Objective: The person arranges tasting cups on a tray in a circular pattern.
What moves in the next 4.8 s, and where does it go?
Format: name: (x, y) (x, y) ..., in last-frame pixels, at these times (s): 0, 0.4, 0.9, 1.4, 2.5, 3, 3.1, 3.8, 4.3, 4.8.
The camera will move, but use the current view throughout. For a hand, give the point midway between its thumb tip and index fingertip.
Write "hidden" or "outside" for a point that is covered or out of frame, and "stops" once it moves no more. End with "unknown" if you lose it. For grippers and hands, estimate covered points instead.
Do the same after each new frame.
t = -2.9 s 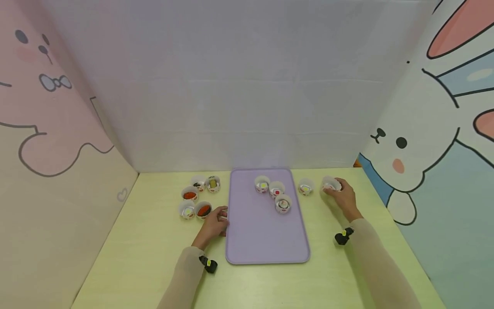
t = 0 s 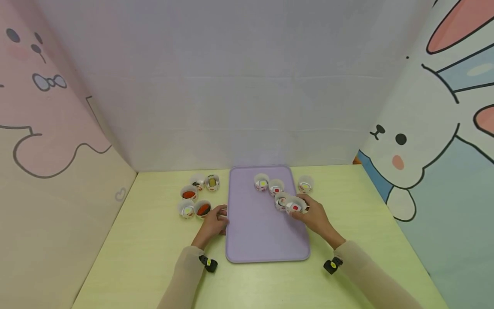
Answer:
white tasting cup with red-centered sushi: (296, 206) (291, 211) (290, 215) (288, 216) (284, 216) stops
right hand: (293, 205) (289, 211) (287, 215) (286, 217) (286, 217) (293, 204) (295, 201) (309, 184) (313, 177) (309, 181)

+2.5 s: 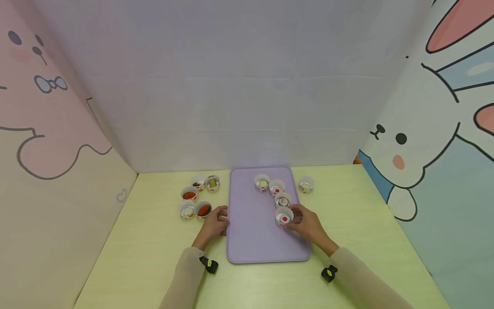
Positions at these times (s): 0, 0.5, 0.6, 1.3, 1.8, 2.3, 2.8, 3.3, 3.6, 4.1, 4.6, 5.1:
right hand: (286, 218) (294, 204) (295, 201) (310, 184) (313, 178) (310, 181) (307, 184) stops

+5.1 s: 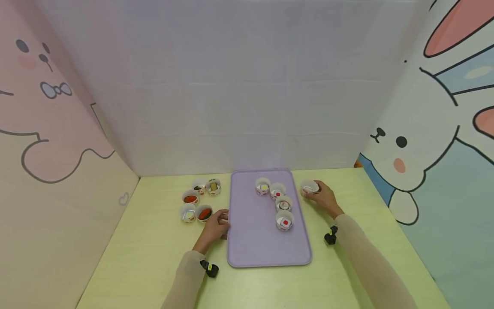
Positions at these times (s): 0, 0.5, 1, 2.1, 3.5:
white tasting cup with yellow-centered sushi: (310, 188) (314, 182) (315, 182) (300, 200) (284, 236)
right hand: (307, 188) (312, 182) (313, 182) (296, 200) (280, 239)

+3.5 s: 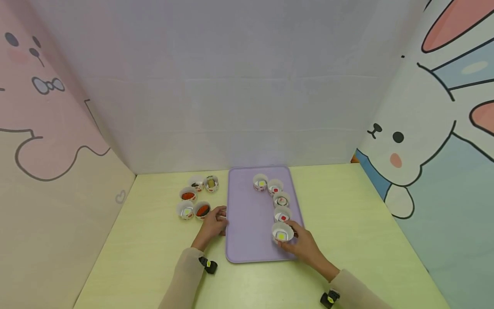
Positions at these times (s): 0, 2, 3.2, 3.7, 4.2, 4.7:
white tasting cup with yellow-centered sushi: (283, 233) (272, 229) stops
right hand: (279, 235) (278, 236) (297, 213) stops

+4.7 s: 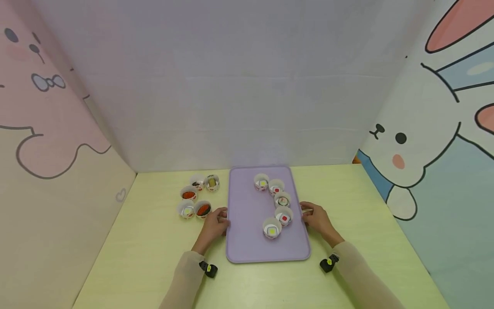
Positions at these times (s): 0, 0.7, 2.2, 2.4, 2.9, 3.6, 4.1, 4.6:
white tasting cup with orange-red roe sushi: (203, 209) (203, 209) (204, 208) (206, 208) (208, 208) (209, 207) (217, 203) (238, 208)
left hand: (227, 216) (216, 213) (202, 212) (204, 210) (207, 208) (208, 208) (218, 203) (239, 208)

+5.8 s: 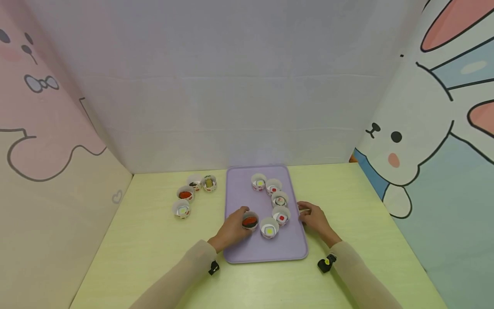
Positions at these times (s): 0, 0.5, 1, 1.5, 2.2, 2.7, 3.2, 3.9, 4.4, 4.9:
left hand: (249, 221) (251, 223) (250, 222) (242, 220) (207, 205) (180, 200) (175, 204) (179, 206) stops

